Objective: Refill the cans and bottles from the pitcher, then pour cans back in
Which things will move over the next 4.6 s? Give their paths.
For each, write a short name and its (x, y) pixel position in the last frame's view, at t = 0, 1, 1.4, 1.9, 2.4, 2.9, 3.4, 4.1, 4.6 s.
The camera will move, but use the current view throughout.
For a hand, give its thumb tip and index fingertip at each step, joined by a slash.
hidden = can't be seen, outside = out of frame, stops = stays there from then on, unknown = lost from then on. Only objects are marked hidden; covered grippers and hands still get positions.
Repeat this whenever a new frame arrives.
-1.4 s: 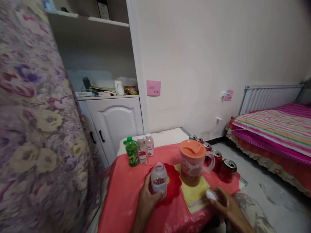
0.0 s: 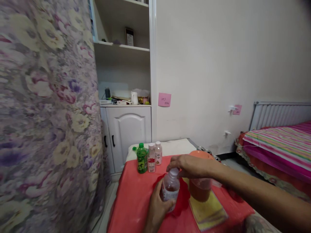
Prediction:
clear bottle with pale label: (171, 190) (170, 190) (170, 189) (169, 190) (169, 190) (168, 190) (168, 190) (168, 189) (169, 180)
white bottle cap: (174, 172) (172, 171) (172, 170) (171, 170) (171, 169) (170, 169) (170, 170) (169, 170) (171, 161)
left hand: (172, 201)/(168, 177) (171, 201)/(167, 176) (171, 201)/(166, 177) (171, 201)/(166, 177) (171, 201)/(166, 178) (171, 200)/(165, 178) (170, 201)/(165, 178) (170, 199)/(164, 177) (169, 191)/(160, 172)
right hand: (178, 177)/(169, 176) (172, 182)/(169, 167) (174, 179)/(171, 171) (172, 177)/(169, 168) (173, 179)/(167, 168) (169, 176)/(169, 170) (171, 177)/(167, 171) (170, 176)/(165, 170) (172, 170)/(167, 162)

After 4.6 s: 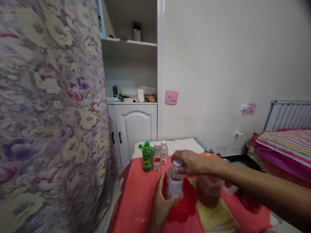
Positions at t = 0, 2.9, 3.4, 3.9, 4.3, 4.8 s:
clear bottle with pale label: (175, 181) (196, 149) stops
white bottle cap: (177, 162) (198, 140) stops
clear bottle with leaf-print label: (164, 153) (164, 153) (163, 154) (171, 152) (170, 175) (168, 185)
white bottle cap: (164, 142) (164, 142) (164, 145) (174, 142) (175, 157) (172, 168)
right hand: (178, 172)/(173, 164) (169, 147)/(163, 142) (164, 149)/(162, 145) (174, 146)/(172, 143) (180, 162)/(172, 159) (174, 178)/(170, 165)

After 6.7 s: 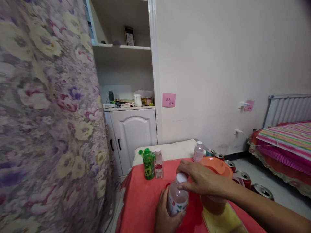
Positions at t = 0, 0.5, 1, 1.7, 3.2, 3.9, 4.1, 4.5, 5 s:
white bottle cap: (181, 177) (201, 189) (246, 219) (245, 213) (243, 218) stops
pitcher with orange lid: (215, 183) (215, 183) (215, 183) (215, 183) (211, 177) (215, 186) (216, 187) (216, 185) (216, 180)
left hand: (182, 211)/(172, 187) (181, 206)/(172, 186) (181, 201)/(171, 185) (182, 200)/(171, 185) (181, 208)/(172, 187) (185, 213)/(177, 186) (185, 214)/(177, 186) (185, 216)/(178, 188) (185, 218)/(179, 188)
right hand: (182, 188)/(178, 177) (202, 201)/(193, 189) (247, 221)/(249, 221) (248, 214)/(246, 210) (230, 171)/(233, 182) (224, 159)/(224, 171) (221, 158)/(228, 171) (216, 159)/(228, 168) (212, 158)/(219, 164)

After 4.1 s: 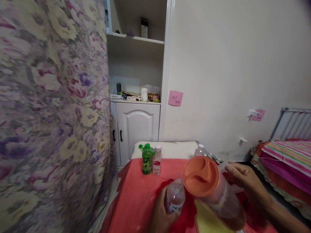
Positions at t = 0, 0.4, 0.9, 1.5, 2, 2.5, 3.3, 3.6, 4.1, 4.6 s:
pitcher with orange lid: (214, 193) (215, 191) (216, 187) (216, 184) (217, 183) (219, 180) (221, 180) (221, 180) (221, 180) hidden
right hand: (224, 165)/(230, 180) (219, 165)/(230, 176) (215, 163)/(222, 171) (211, 161)/(217, 168) (212, 160)/(217, 167) (213, 158)/(221, 165) stops

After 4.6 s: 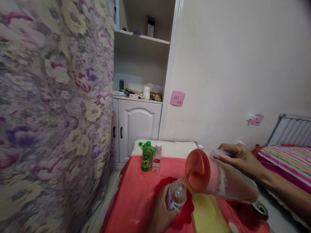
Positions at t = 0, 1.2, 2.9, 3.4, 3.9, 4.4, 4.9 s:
white bottle cap: (233, 228) (233, 228) (233, 228) (233, 228) (233, 223) (237, 226) (192, 187)
pitcher with orange lid: hidden (221, 178) (211, 179) (210, 182) stops
left hand: (178, 213)/(175, 184) (179, 213)/(176, 185) (174, 204)/(169, 183) (177, 202)/(168, 183) (178, 200)/(168, 183) (178, 203)/(169, 183) (179, 208)/(173, 184)

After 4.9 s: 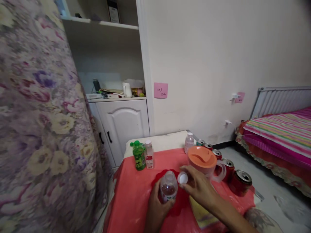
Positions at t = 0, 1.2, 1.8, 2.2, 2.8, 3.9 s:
white bottle cap: (183, 178) (172, 177) (170, 176) (170, 174) (168, 175) (164, 173)
left hand: (172, 200)/(166, 179) (173, 205)/(168, 180) (171, 205)/(168, 180) (171, 205)/(167, 180) (170, 203)/(165, 179) (166, 197)/(160, 178)
right hand: (183, 185)/(180, 171) (175, 178)/(168, 185) (175, 181)/(168, 179) (172, 184)/(169, 177) (171, 187)/(164, 173) (167, 188)/(158, 171)

